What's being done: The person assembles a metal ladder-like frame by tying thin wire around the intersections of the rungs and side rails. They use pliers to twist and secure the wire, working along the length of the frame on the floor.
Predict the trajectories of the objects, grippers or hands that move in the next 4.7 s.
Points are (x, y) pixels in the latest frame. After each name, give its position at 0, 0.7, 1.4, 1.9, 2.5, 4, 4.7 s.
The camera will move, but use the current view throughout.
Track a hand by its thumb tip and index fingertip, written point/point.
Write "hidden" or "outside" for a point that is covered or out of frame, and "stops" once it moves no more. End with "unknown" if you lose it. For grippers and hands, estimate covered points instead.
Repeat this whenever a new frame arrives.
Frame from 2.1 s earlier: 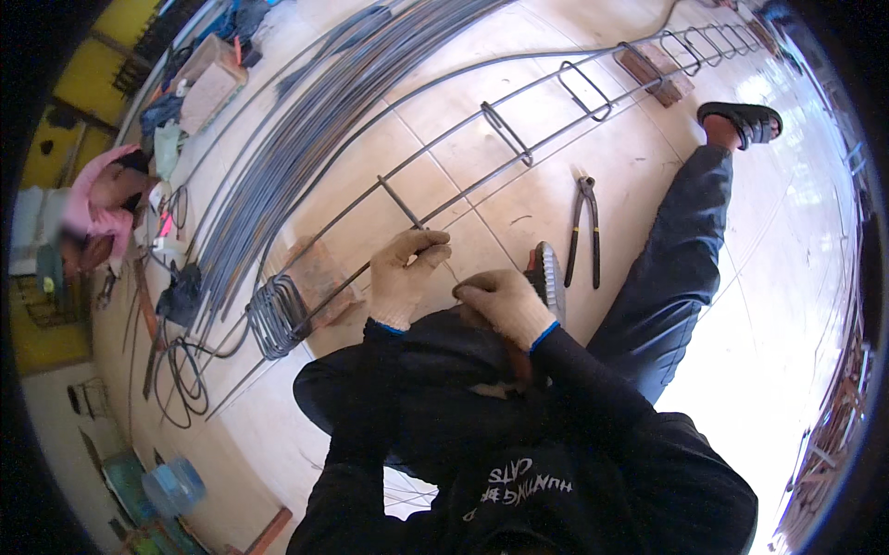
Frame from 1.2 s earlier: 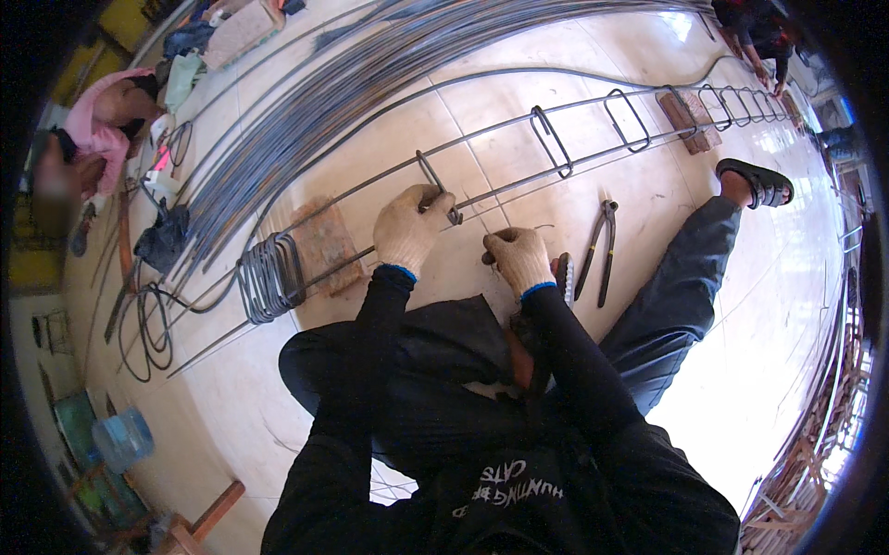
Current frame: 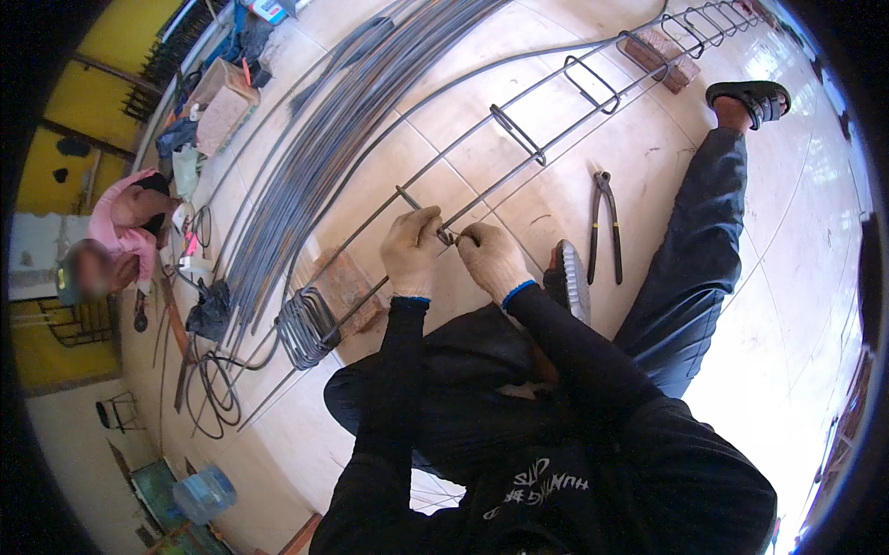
thin tie wire: (451, 236) (449, 236) (428, 234) (432, 229) (431, 238) (427, 238) (417, 238)
left hand: (434, 221)/(432, 212) (440, 229)/(435, 224) (426, 232)/(425, 223) (426, 227)/(429, 220) (424, 232)/(427, 224) (409, 241)/(406, 225) (406, 238)/(406, 242)
right hand: (461, 240)/(462, 242) (452, 247)/(459, 247) (429, 244)/(428, 242) (394, 244)/(403, 245) (421, 258)/(414, 249) (413, 236)/(404, 237) (415, 234)/(407, 235)

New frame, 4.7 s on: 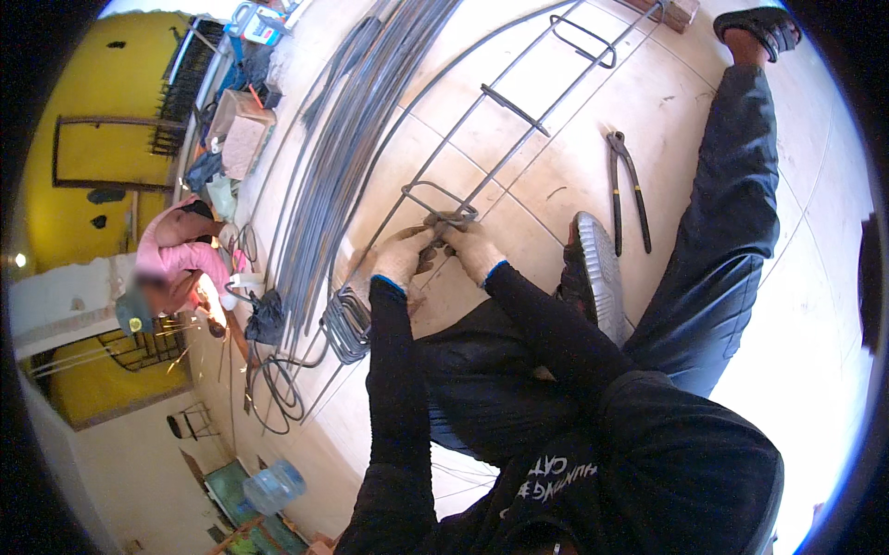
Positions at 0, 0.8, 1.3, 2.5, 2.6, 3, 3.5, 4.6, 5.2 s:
thin tie wire: (440, 228) (441, 226) (439, 228) (434, 230) (432, 230) (438, 230) (445, 229) (462, 234) (455, 224)
left hand: (429, 230)/(432, 233) (425, 225)/(426, 220) (409, 222)/(416, 212) (415, 221)/(407, 213) (414, 223)/(404, 213) (421, 224)/(412, 211) (428, 222)/(421, 209) (444, 224)/(433, 215) (440, 225)/(432, 219)
right hand: (436, 225)/(430, 226) (442, 226)/(437, 232) (436, 230)/(432, 233) (436, 226)/(428, 231) (435, 228)/(426, 231) (433, 234)/(426, 237) (445, 231)/(436, 234) (468, 237)/(478, 227) (457, 230)/(465, 220)

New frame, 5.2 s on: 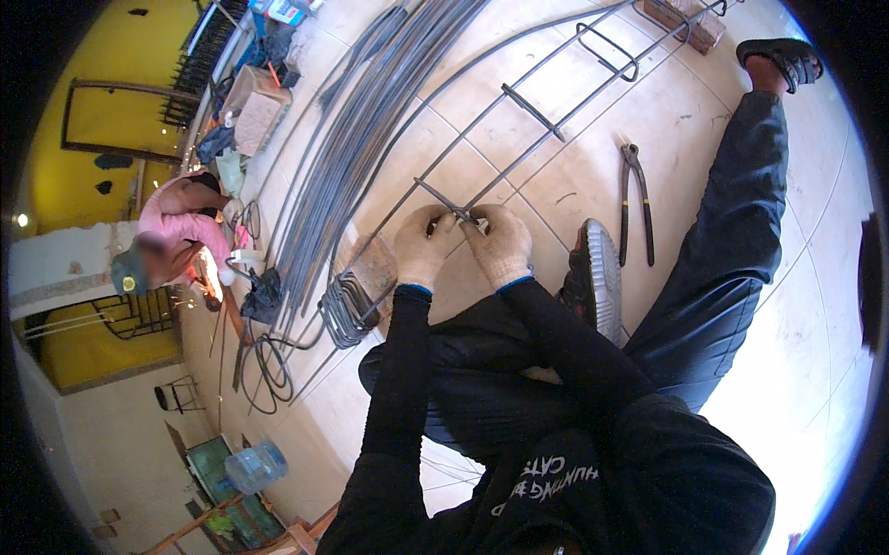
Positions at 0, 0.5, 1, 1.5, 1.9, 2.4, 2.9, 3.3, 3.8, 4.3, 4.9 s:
left hand: (448, 218)/(440, 212) (435, 212)/(433, 206) (444, 210)/(445, 207) (448, 220)/(430, 208) (458, 214)/(452, 212) (454, 223)/(449, 224) (445, 214)/(449, 221) (451, 221)/(450, 219) (447, 220)/(449, 216) (438, 200)/(450, 205) (448, 196)/(460, 206)
right hand: (464, 225)/(473, 216) (462, 221)/(469, 205) (454, 203)/(459, 199) (467, 199)/(474, 195) (466, 200)/(475, 198) (465, 196)/(476, 195) (463, 196)/(473, 193) (466, 194)/(466, 191) (454, 194)/(459, 191) (460, 223)/(459, 218) (463, 237)/(457, 225)

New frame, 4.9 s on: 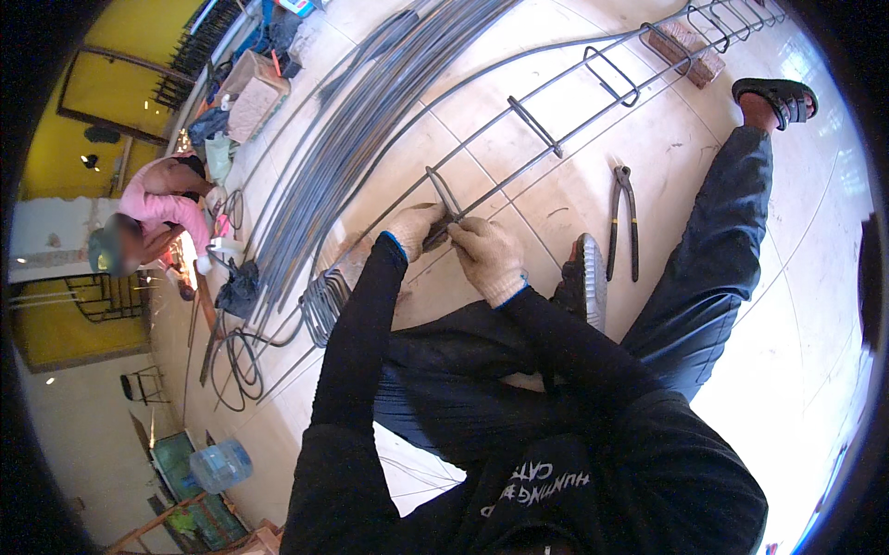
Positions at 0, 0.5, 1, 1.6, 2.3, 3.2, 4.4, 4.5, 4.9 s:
left hand: (441, 202)/(451, 213) (445, 210)/(450, 221) (445, 214)/(450, 223) (445, 217)/(453, 225) (452, 220)/(458, 230) (449, 223)/(450, 239) (456, 235)/(456, 219) (457, 232)/(456, 218) (449, 224)/(443, 222)
right hand: (456, 242)/(451, 230) (459, 230)/(458, 212) (461, 224)/(458, 213) (463, 224)/(457, 216) (461, 225)/(469, 217) (450, 238)/(451, 229) (461, 227)/(464, 236) stops

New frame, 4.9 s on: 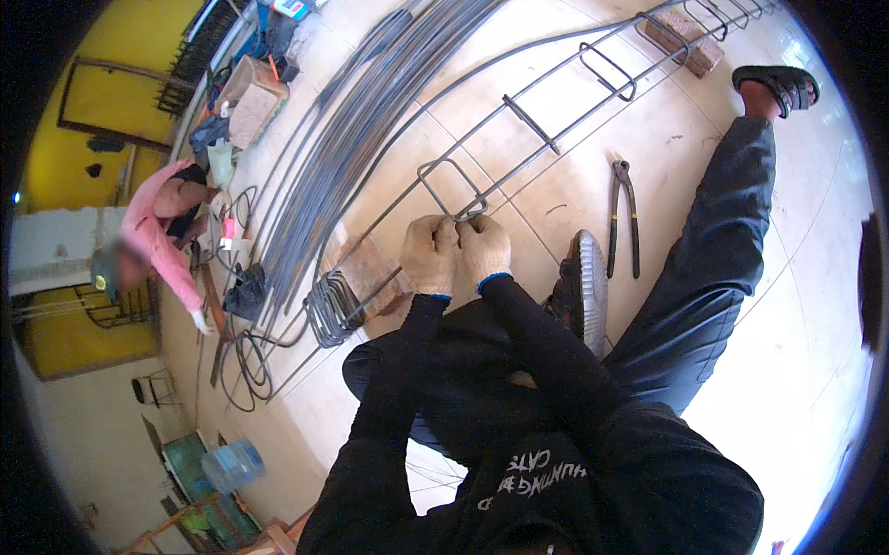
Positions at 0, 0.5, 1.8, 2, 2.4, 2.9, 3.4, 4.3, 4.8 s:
thin tie wire: (458, 219) (459, 223) (472, 218) (474, 216) (467, 219) (485, 220) (462, 212) (456, 221) (458, 223)
left hand: (448, 224)/(442, 222) (454, 231)/(450, 225) (467, 228)/(465, 216) (473, 232)/(466, 218) (469, 224)/(463, 220) (463, 206)/(459, 217) (452, 215)/(448, 213) (454, 236)/(447, 226) (457, 235)/(450, 225)
right hand: (461, 221)/(465, 231) (463, 227)/(461, 235) (468, 213)/(470, 221) (471, 204)/(481, 212) (460, 206)/(479, 207) (479, 229)/(478, 240) (464, 216)/(476, 217) (471, 202)/(486, 134) (468, 215)/(491, 137)

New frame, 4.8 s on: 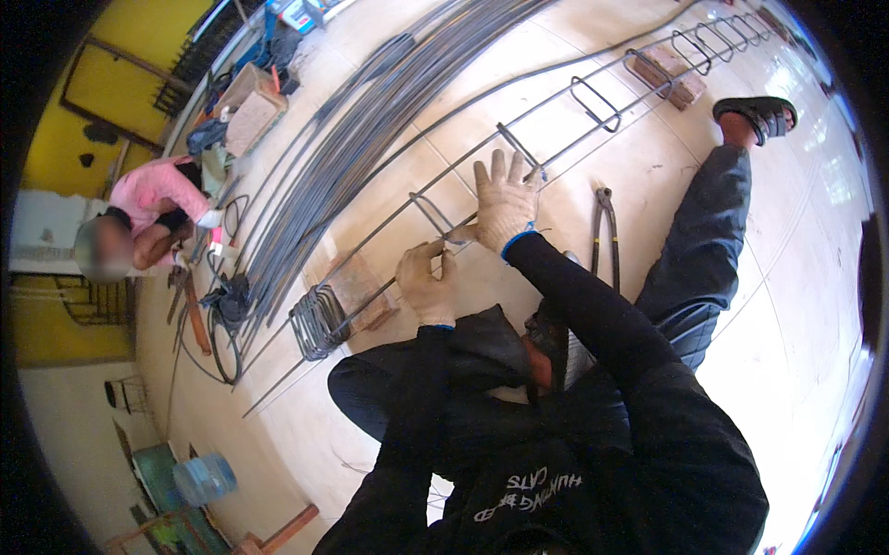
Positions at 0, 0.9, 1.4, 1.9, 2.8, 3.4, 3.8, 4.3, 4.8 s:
black pincer pliers: (606, 233) (606, 233) (605, 234) (613, 231) (597, 222) (534, 280) (540, 278) (535, 283) (530, 288)
left hand: (446, 254)/(440, 245) (444, 255)/(438, 245) (444, 249)/(435, 243) (450, 223)/(447, 252) (446, 232)/(461, 236) (456, 254)/(426, 250) (456, 235)/(448, 246) (447, 230)/(458, 243) (438, 243)/(472, 250)
right hand: (458, 236)/(484, 163) (457, 232)/(482, 160) (575, 230)/(598, 223) (605, 245)/(614, 243) (595, 221)/(589, 209) (539, 295)/(520, 273) (534, 296)/(522, 277) (534, 304)/(518, 283) (522, 304)/(511, 286)

